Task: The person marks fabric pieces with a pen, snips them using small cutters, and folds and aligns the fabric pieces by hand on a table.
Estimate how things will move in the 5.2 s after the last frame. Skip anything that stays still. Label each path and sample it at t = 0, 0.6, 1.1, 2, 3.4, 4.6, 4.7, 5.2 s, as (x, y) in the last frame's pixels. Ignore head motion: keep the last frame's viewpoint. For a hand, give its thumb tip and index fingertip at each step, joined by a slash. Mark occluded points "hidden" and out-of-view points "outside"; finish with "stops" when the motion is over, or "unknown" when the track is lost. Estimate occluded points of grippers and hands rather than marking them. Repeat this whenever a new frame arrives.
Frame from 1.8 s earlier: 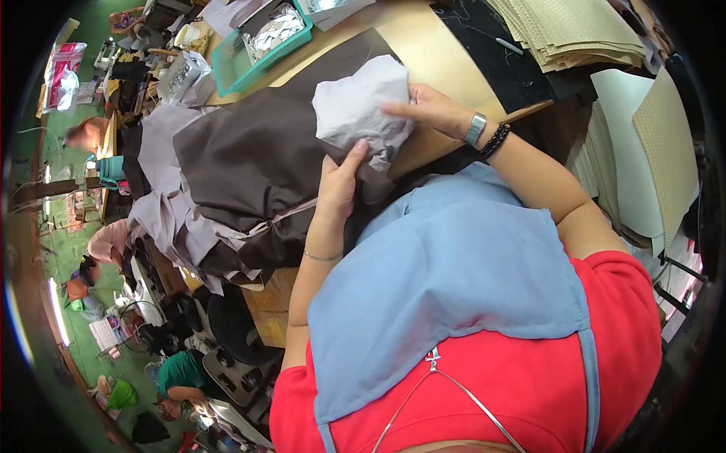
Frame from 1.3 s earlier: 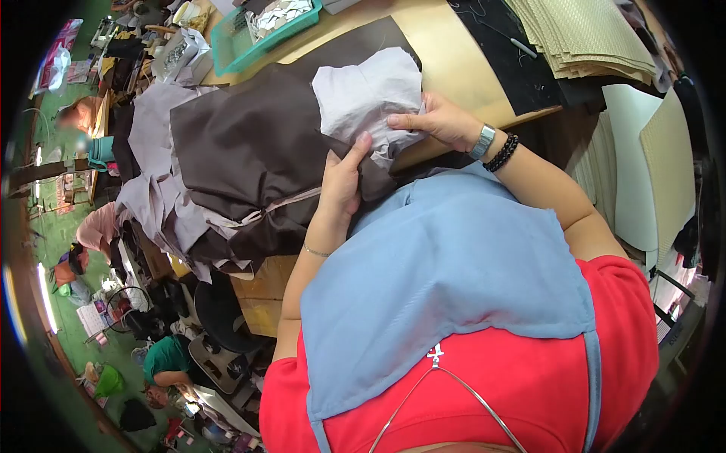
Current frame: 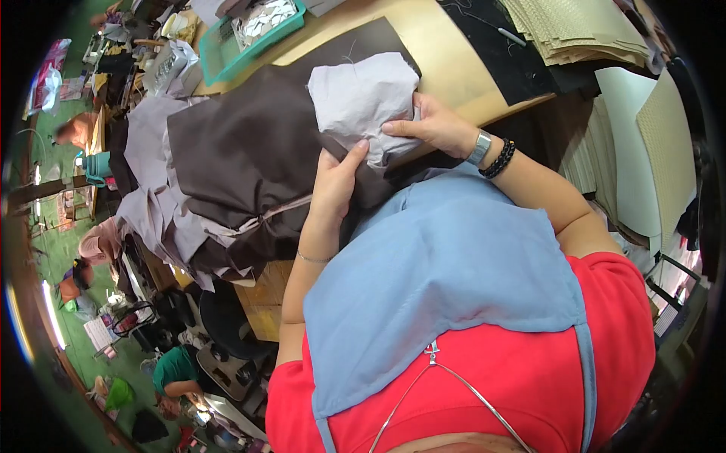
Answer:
brown and lilac sewn fabric piece: (278, 147) (328, 93) hidden (655, 73) (663, 82) stops
brown and lilac sewn fabric piece: (153, 181) (153, 181) (153, 181) (153, 181) (149, 196) (219, 113) (268, 73) (290, 64)
left hand: (366, 140)/(357, 127) (387, 142)/(309, 91) (393, 135)/(377, 109) (397, 138)/(389, 126) (229, 145)/(211, 145) (356, 164)/(336, 145) (305, 151)/(267, 137) (250, 140)/(237, 132)
right hand: (383, 130)/(376, 106) (390, 62)/(377, 37) unknown

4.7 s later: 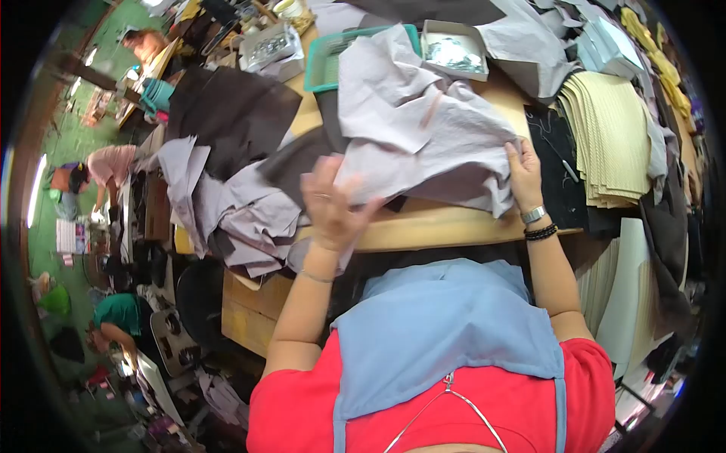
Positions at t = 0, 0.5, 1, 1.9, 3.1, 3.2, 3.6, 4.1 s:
brown and lilac sewn fabric piece: (403, 130) (422, 140) (428, 128) (429, 180) (421, 188) (459, 201) (494, 216) (523, 217)
left hand: (379, 201)/(357, 175) (323, 161)/(315, 147) (357, 198)/(351, 174) (327, 175)/(317, 158) (366, 230)/(367, 223) (392, 221)/(393, 206) (463, 136)/(461, 119) (503, 152)/(497, 122)
right hand: (505, 145)/(501, 138) (517, 170)/(518, 163) (502, 191)/(505, 188) (509, 141)/(512, 128) (531, 116)/(533, 111) (552, 109)/(554, 104) (583, 62)/(588, 55) (543, 65)/(543, 60)

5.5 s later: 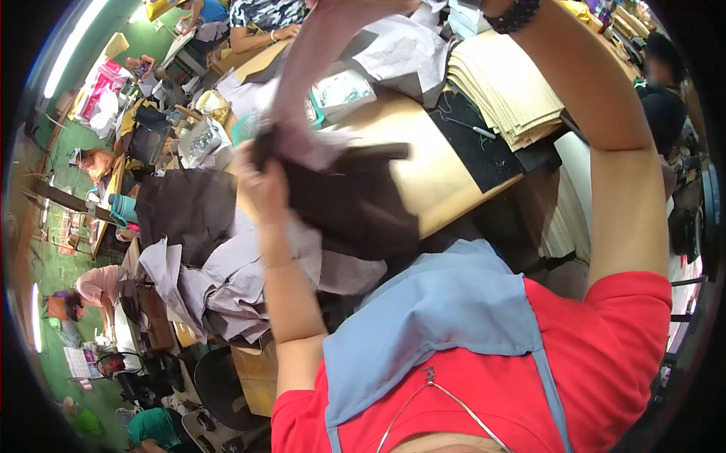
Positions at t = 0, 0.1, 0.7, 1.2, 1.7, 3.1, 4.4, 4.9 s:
brown and lilac sewn fabric piece: (270, 193) (265, 194) (257, 236) (268, 227) (264, 235) (292, 224) (305, 235) (309, 236)

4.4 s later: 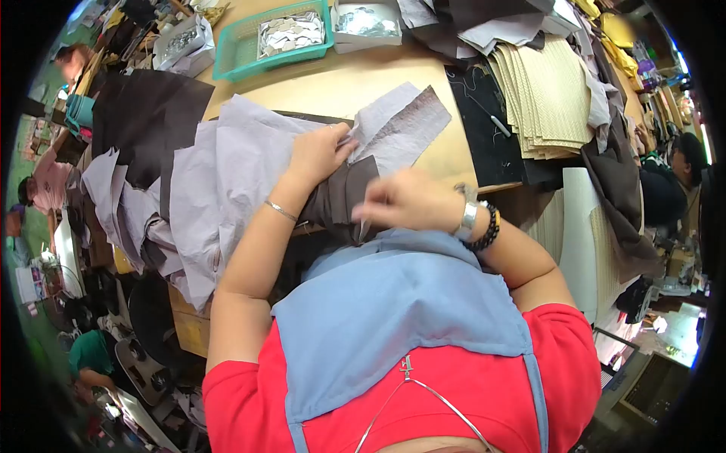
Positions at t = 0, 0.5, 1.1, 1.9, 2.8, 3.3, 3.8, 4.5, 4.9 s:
gray pen-like tool: (499, 125) (499, 125) (499, 125) (499, 125) (462, 101) (406, 119) (408, 120) (405, 122) (400, 124)
left hand: (357, 143)/(339, 139) (368, 149)/(357, 129) (371, 199)/(347, 144) (369, 173)/(342, 136) (369, 178)/(345, 136) (365, 170)/(352, 134) (364, 170)/(360, 139) unknown
right hand: (365, 217)/(376, 206) (401, 170)/(409, 133) (432, 127)/(443, 107) (395, 82)/(398, 69) (447, 106)/(436, 96) (386, 126)/(383, 122) (386, 129)/(386, 128) (384, 133)/(384, 127) (380, 133)/(381, 128)

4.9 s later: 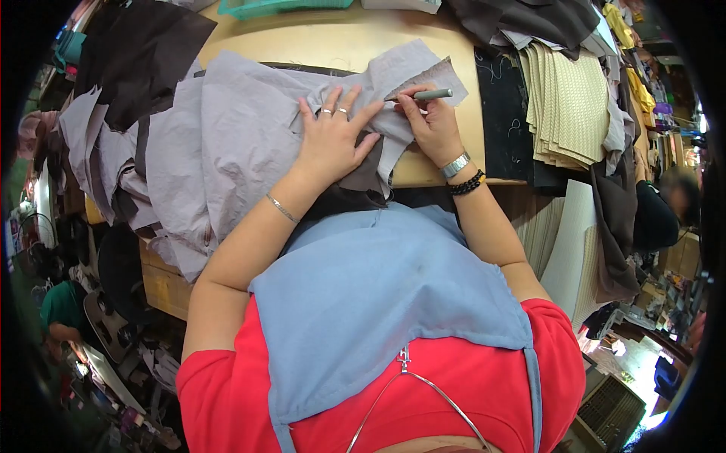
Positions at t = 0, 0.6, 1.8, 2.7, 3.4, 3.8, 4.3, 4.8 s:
brown and lilac sewn fabric piece: (267, 134) (267, 134) (267, 134) (267, 134) (250, 135) (280, 127) (274, 119) (274, 119)
gray pen-like tool: (425, 95) (421, 78) (419, 80) (416, 78) (469, 72) (477, 77) (468, 77) (467, 79)
right hand: (401, 99)/(402, 95) (399, 89)/(402, 85) (397, 91)/(400, 89) (404, 87)/(403, 82) (448, 71)/(446, 73) (452, 75)/(454, 74) (445, 79)/(448, 76) (445, 80)/(447, 79)

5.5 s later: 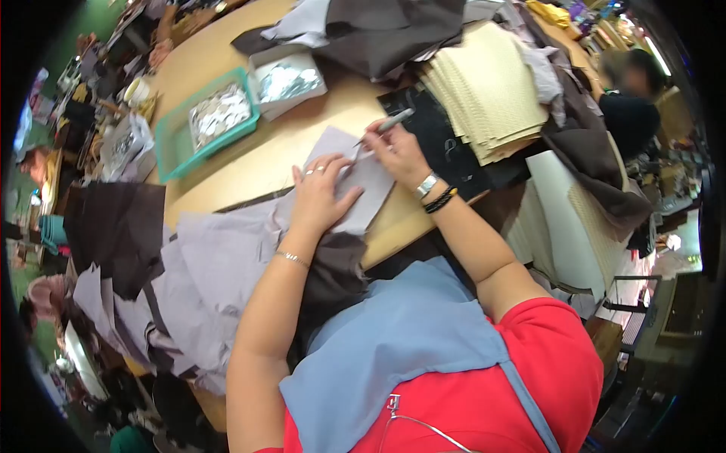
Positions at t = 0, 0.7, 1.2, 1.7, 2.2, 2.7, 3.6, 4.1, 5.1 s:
gray pen-like tool: (390, 122) (385, 129) (384, 127) (393, 117) (388, 131) (389, 127) (372, 145) (380, 146) (378, 153)
right hand: (366, 139)/(368, 134) (366, 144)/(368, 138) (369, 139)/(370, 134) (374, 127)/(376, 124) (368, 145)/(369, 139) (372, 136)/(372, 138) (356, 155)/(354, 159) (366, 153)/(361, 158) (360, 161)/(359, 164)

